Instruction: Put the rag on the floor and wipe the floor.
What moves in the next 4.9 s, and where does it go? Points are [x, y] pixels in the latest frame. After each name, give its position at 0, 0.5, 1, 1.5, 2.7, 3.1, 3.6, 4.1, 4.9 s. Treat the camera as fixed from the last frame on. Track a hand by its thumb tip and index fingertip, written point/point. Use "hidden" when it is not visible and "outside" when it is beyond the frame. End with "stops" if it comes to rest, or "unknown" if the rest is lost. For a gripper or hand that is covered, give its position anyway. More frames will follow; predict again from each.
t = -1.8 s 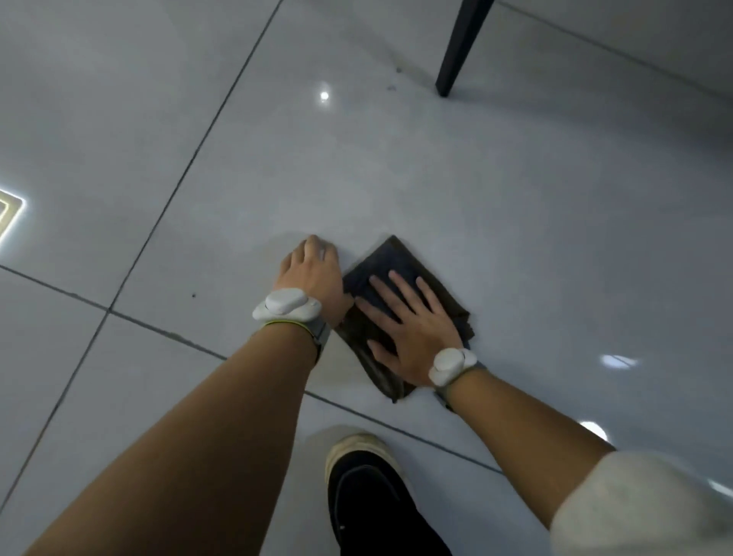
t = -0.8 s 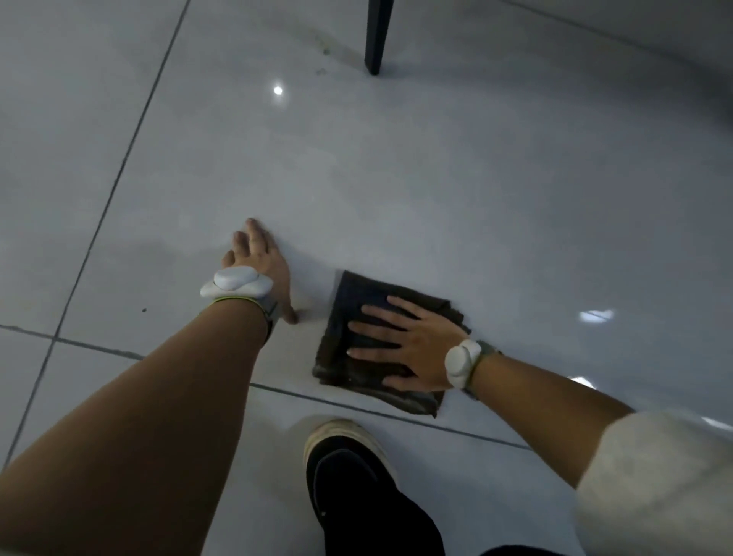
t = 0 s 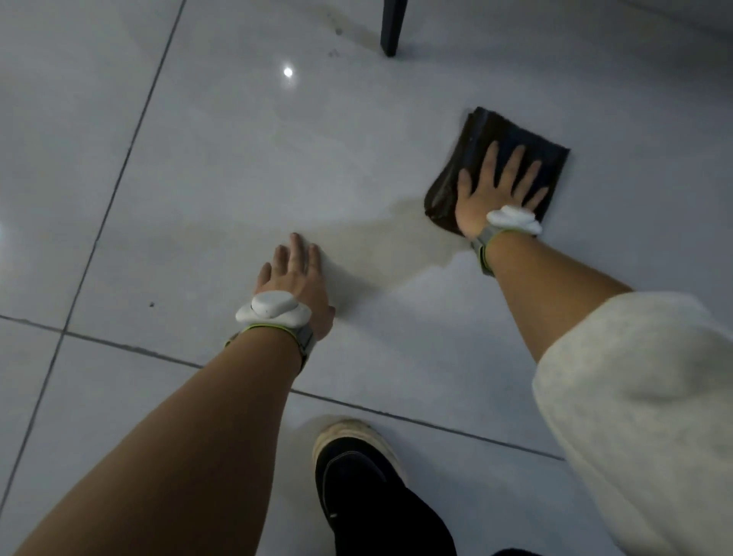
dark folded rag: [496, 174] [447, 354] [456, 362] [466, 372] [523, 223] [590, 175] [548, 354] [619, 410] [624, 411]
left hand: [331, 303]/[312, 241] [355, 304]/[319, 257] unknown
right hand: [466, 175]/[496, 149] [439, 389]/[411, 357] unknown

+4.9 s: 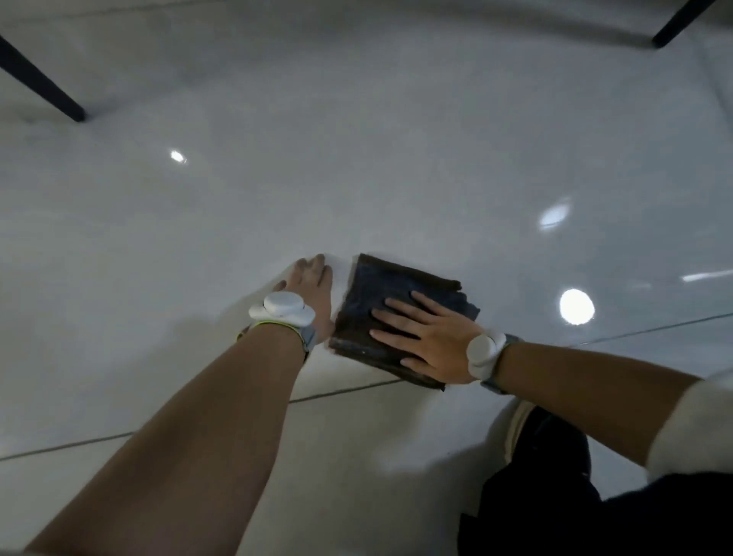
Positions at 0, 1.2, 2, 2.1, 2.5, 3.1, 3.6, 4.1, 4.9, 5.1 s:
dark folded rag: [402, 320] [455, 186] [512, 288] [551, 286] [683, 265] [597, 194] [588, 135] [526, 139] [419, 208] [477, 228]
left hand: [332, 324]/[328, 263] [385, 245]/[339, 221] [525, 236]/[516, 203] [544, 243]/[539, 203] [533, 259]/[545, 196] [517, 234]/[532, 176] [480, 234]/[444, 159] [459, 224]/[438, 160] [387, 190]/[374, 195] [438, 206]/[427, 198]
right hand: [402, 357]/[375, 324] [438, 223]/[427, 192] [478, 304]/[473, 271] [517, 299]/[513, 269] [652, 260]/[670, 238] [566, 208]/[570, 181] [554, 141]/[561, 118] [492, 147]/[500, 121] [414, 245]/[389, 226] [454, 262]/[439, 233]

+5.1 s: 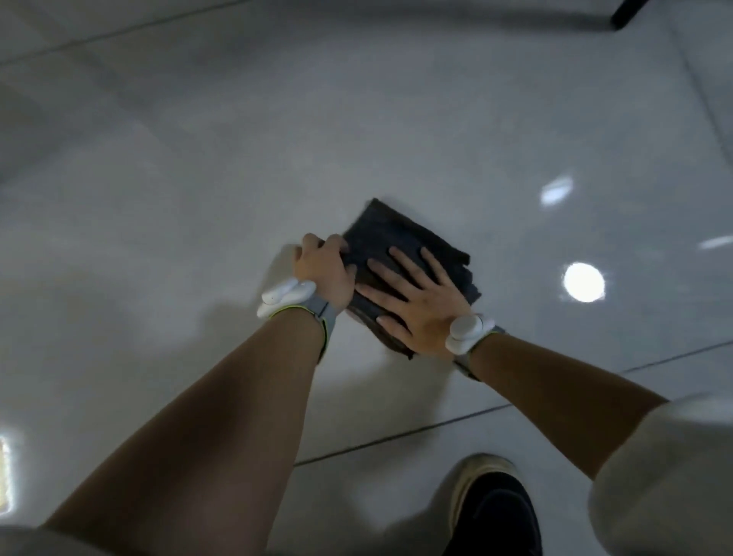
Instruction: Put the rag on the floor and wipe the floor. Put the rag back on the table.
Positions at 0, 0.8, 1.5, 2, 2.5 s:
dark folded rag: [403, 275] [424, 296] hidden hidden hidden
left hand: [352, 258]/[343, 247] [372, 272]/[392, 263] unknown
right hand: [382, 315]/[364, 282] [444, 252]/[452, 244] unknown

